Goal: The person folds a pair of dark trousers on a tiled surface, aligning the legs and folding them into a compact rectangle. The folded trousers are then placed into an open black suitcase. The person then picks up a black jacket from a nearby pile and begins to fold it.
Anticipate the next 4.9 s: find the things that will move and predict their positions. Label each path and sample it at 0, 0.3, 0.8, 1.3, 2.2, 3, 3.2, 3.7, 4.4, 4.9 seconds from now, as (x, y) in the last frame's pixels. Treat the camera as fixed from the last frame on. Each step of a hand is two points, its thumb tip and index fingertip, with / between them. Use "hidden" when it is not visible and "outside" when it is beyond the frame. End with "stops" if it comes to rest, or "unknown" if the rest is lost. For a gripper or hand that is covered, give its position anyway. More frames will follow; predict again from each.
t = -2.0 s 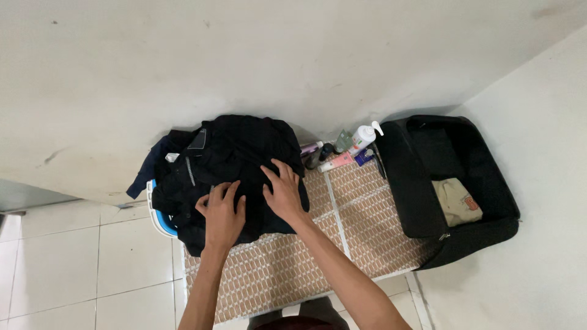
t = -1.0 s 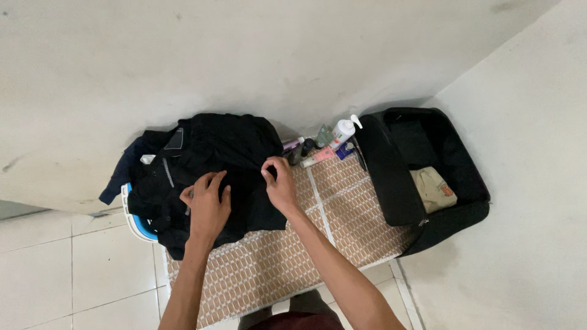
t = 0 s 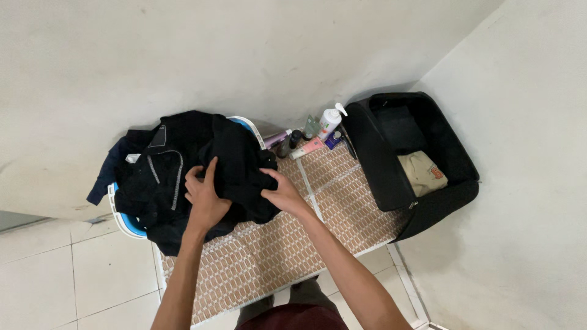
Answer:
small black garment: (240, 172) (253, 172) (287, 185) (337, 192) (346, 218) (325, 220) (321, 219) (332, 211) (329, 214) (333, 210)
left hand: (228, 203)/(215, 159) (237, 207)/(230, 160) (273, 201)/(267, 182) (313, 193)/(305, 179) (313, 216)/(314, 212) (322, 200)/(324, 196) (321, 192)/(324, 188) (325, 204)/(329, 186) (331, 179)/(323, 183) (328, 202)/(319, 188)
right hand: (264, 193)/(260, 171) (281, 189)/(278, 177) (317, 191)/(314, 185) (363, 193)/(361, 182) (364, 206)/(360, 193) (331, 227)/(331, 204) (329, 216)/(331, 207) (341, 192)/(340, 197) (334, 202)/(338, 181) (342, 187)/(336, 188)

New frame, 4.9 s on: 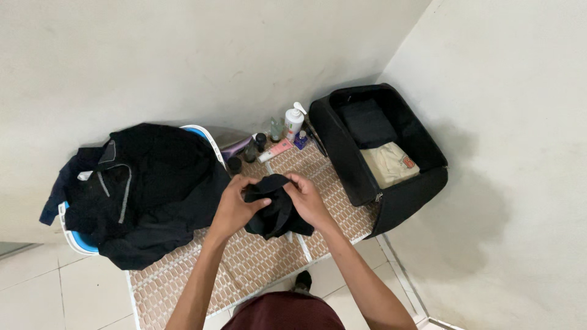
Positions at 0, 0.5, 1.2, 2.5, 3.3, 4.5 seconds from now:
small black garment: (275, 207) (279, 206) (280, 207) (291, 209) (282, 212) (280, 207)
left hand: (268, 200)/(259, 186) (252, 182)/(249, 184) (246, 175)/(243, 171) (271, 197)/(271, 186) (272, 181)/(266, 191) (254, 180)/(251, 182)
right hand: (283, 184)/(278, 185) (291, 175)/(289, 177) (291, 194)/(292, 187) (298, 181)/(294, 175) (303, 192)/(305, 179) (305, 171)/(313, 177)

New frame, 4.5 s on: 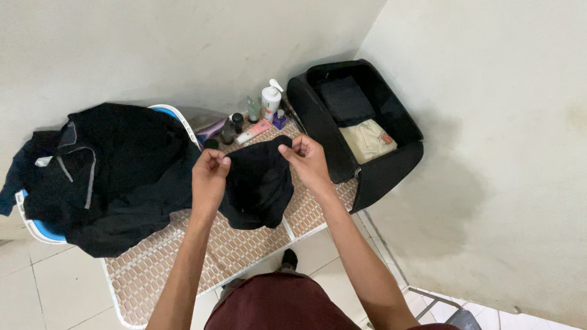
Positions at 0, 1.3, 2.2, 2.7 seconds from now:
small black garment: (257, 183) (267, 191) (252, 194) (243, 194)
left hand: (229, 157)/(226, 159) (262, 182)/(260, 178) (248, 163)/(247, 163) (232, 165)/(229, 161)
right hand: (281, 146)/(289, 152) (269, 155)/(276, 156) (262, 176)/(269, 165) (256, 176)/(259, 179)

